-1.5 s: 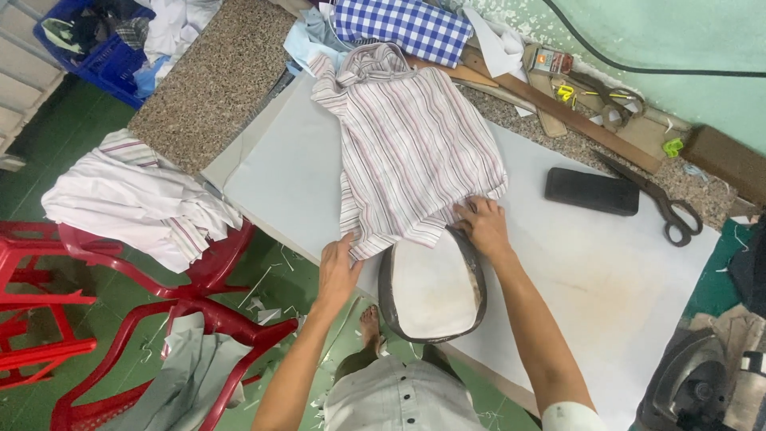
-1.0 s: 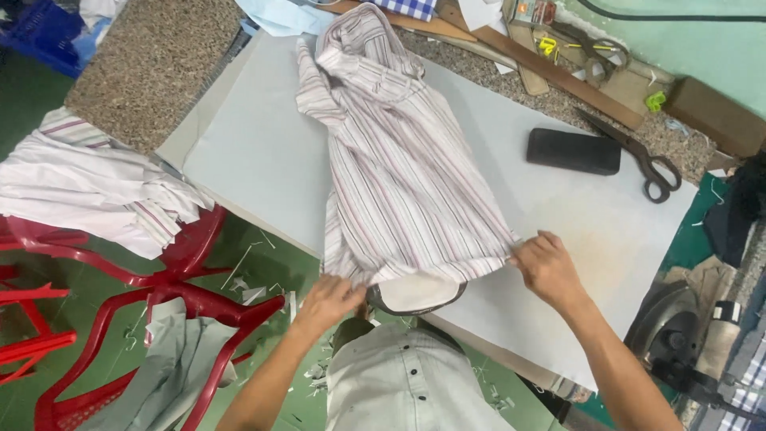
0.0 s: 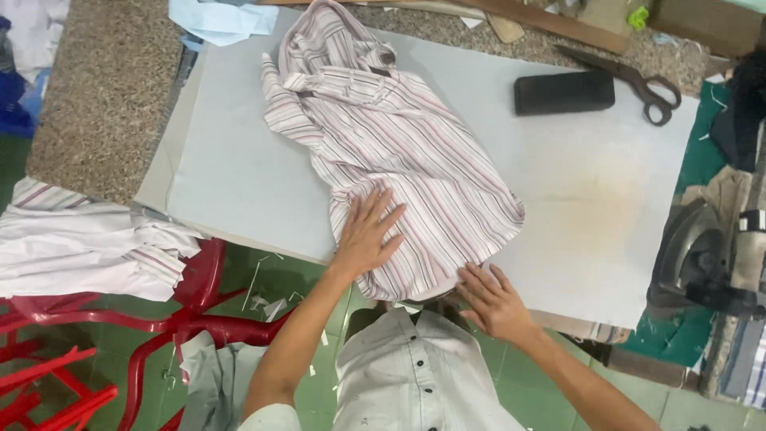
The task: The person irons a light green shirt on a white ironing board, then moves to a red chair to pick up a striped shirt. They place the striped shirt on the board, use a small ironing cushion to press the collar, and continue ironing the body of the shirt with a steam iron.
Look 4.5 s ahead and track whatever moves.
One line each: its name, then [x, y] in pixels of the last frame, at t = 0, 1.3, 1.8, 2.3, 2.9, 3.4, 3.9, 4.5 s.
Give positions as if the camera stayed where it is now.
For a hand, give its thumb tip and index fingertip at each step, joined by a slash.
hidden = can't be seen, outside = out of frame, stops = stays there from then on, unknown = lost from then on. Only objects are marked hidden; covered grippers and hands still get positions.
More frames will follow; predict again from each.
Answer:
white shirt with pink and dark stripes: [395, 162] [429, 173] [423, 181] [400, 179] [369, 140] [392, 160] [403, 166] [425, 166]
steam iron: [704, 261] [704, 261] [705, 265] [626, 318] [414, 238] [427, 258] [446, 288] [620, 254]
left hand: [404, 237]/[407, 207] [447, 259]/[428, 225] [478, 324]/[470, 292] [401, 245]/[404, 212] [382, 213]/[380, 178] [375, 212]/[387, 185] [376, 211]/[387, 186] [481, 254]/[453, 216]
right hand: [452, 314]/[454, 292] [683, 291]/[746, 296] [727, 242]/[735, 243] [641, 317]/[673, 288] [410, 227]/[440, 230] [420, 248]/[444, 253] [438, 289]/[461, 285] [629, 228]/[647, 238]

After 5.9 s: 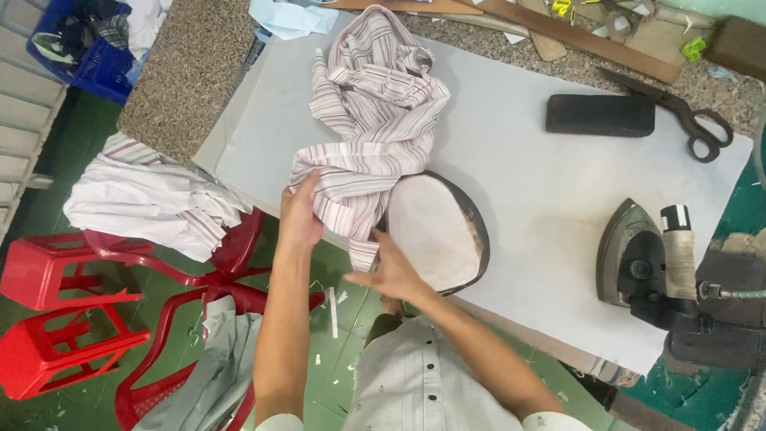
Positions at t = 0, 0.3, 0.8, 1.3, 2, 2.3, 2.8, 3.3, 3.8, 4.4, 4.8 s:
white shirt with pink and dark stripes: [371, 134] [354, 135] [344, 141] [263, 16] [404, 189] [432, 199] [402, 186] [424, 190] [408, 181] [428, 192] [425, 193]
left hand: [315, 173]/[304, 180] [278, 166]/[281, 166] [241, 151]/[245, 147] [128, 112]/[134, 83] [348, 301]/[352, 292] [377, 336]/[363, 307] [422, 264]/[417, 239] [395, 215]/[387, 202] [400, 216]/[395, 185] [375, 267]/[379, 261] [400, 295]/[400, 282]
right hand: [344, 274]/[367, 230] [333, 264]/[342, 271] [331, 273]/[341, 276] unknown

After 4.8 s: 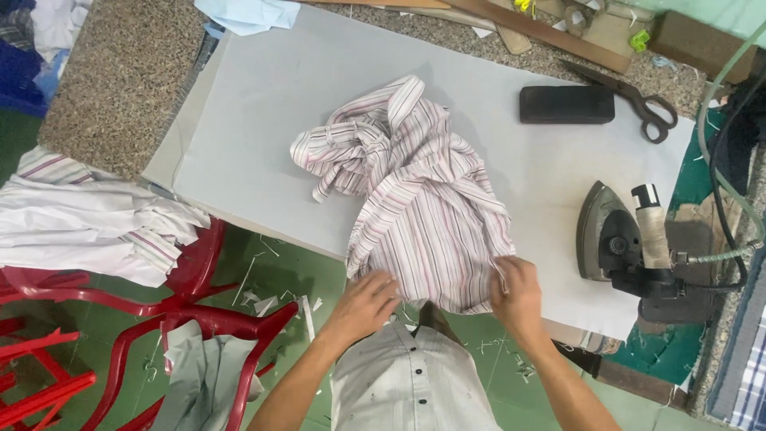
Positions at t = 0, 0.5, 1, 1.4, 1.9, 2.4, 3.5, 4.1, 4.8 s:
white shirt with pink and dark stripes: [416, 194] [403, 194] [412, 188] [423, 194] [419, 196] [415, 187] [395, 164] [414, 191] [408, 191]
steam iron: [620, 242] [620, 242] [620, 242] [620, 242] [616, 242] [459, 297] [402, 219] [581, 294] [613, 246]
left hand: [400, 301]/[398, 287] [409, 215]/[389, 187] [409, 235]/[397, 200] [414, 285]/[417, 250] [417, 278]/[418, 249] [388, 247]/[406, 220] [321, 178]/[334, 153] [451, 230]/[427, 193] [369, 275]/[367, 262]
right hand: [490, 273]/[494, 260] [401, 159]/[392, 149] [441, 229]/[445, 206] [566, 283]/[596, 267] [630, 225]/[634, 227] [456, 299]/[483, 296] [391, 204]/[418, 212] [589, 265]/[609, 274] [479, 259]/[480, 238]

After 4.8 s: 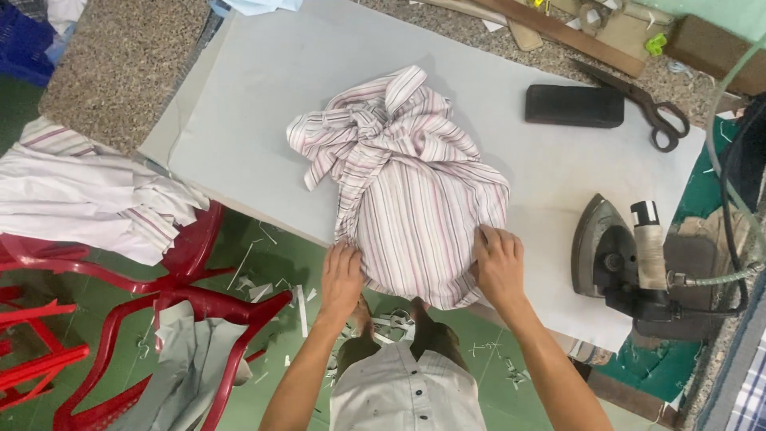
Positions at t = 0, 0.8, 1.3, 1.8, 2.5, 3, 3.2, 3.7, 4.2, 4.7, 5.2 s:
white shirt with pink and dark stripes: [407, 186] [401, 190] [396, 180] [402, 180] [402, 180] [402, 180] [402, 180] [403, 187] [388, 189] [380, 184] [392, 201]
steam iron: [615, 257] [615, 257] [615, 257] [614, 253] [389, 200] [404, 246] [468, 323] [605, 256] stops
left hand: [361, 268]/[359, 255] [415, 226]/[407, 198] [403, 207]/[394, 173] [423, 294]/[430, 254] [312, 190]/[294, 159] [305, 190]/[278, 160] [386, 229]/[364, 185] [413, 162]/[399, 120] [297, 151]/[313, 149] [278, 181]/[294, 174] [314, 169]/[324, 167]
right hand: [475, 260]/[477, 238] [409, 179]/[394, 165] [421, 184]/[423, 166] [630, 240]/[645, 235] [383, 178]/[412, 185] [399, 240]/[425, 242] [475, 297]/[496, 296] [618, 227]/[640, 236] [427, 191]/[441, 167] [352, 232]/[361, 207] [358, 172]/[345, 147]

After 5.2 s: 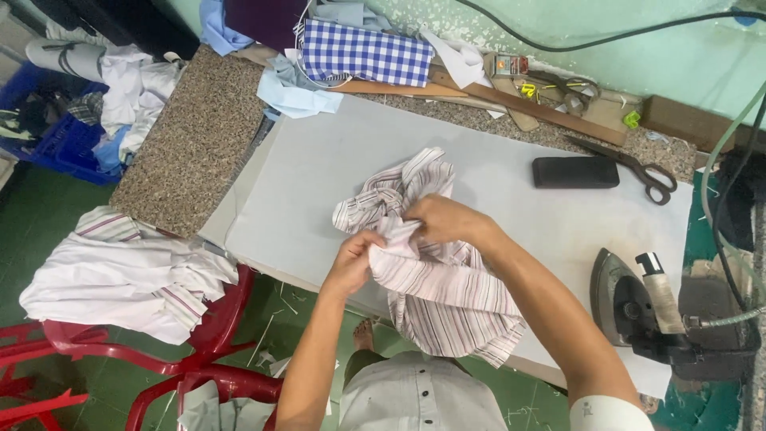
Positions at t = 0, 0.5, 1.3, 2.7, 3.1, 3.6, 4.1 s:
white shirt with pink and dark stripes: [431, 263] [428, 257] [343, 107] [407, 230] [412, 234] stops
left hand: [372, 241]/[380, 239] [379, 232]/[381, 230] [263, 141]/[247, 135] [459, 329]/[445, 300] [472, 403]/[469, 394] [459, 291]/[472, 277] [497, 318]/[487, 286]
right hand: [411, 241]/[397, 221] [415, 230]/[411, 191] [485, 70]/[508, 51] [512, 241]/[513, 243] [524, 295]/[522, 299] [473, 328]/[480, 312] [541, 316]/[546, 308]

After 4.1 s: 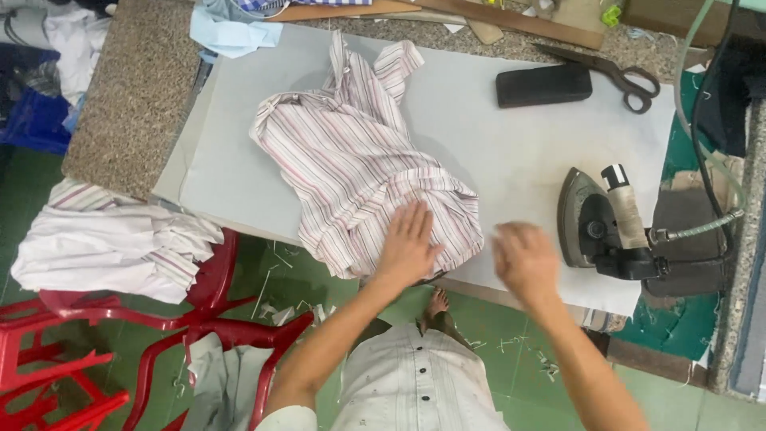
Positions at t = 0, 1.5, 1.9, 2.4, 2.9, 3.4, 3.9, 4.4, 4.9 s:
white shirt with pink and dark stripes: [365, 168] [366, 170] [363, 161] [351, 152] [353, 158] [359, 157] [356, 163] [360, 167] [353, 168]
steam iron: [598, 225] [450, 284] [426, 250] [410, 196] [426, 236] [553, 241] [585, 190] stops
left hand: [447, 248]/[438, 216] [400, 268]/[402, 255] [395, 211]/[401, 193] [370, 141]/[376, 137] [319, 156]/[309, 129] [454, 210]/[422, 183] [387, 272]/[357, 245] [359, 280]/[361, 276] [397, 246]/[396, 241]
right hand: [494, 242]/[499, 233] [448, 285]/[472, 278] [418, 240]/[444, 239] [398, 178]/[422, 182] [417, 220]/[442, 224] [546, 217]/[571, 214] [572, 222]/[591, 188] [480, 226]/[473, 224] [396, 209]/[380, 183]

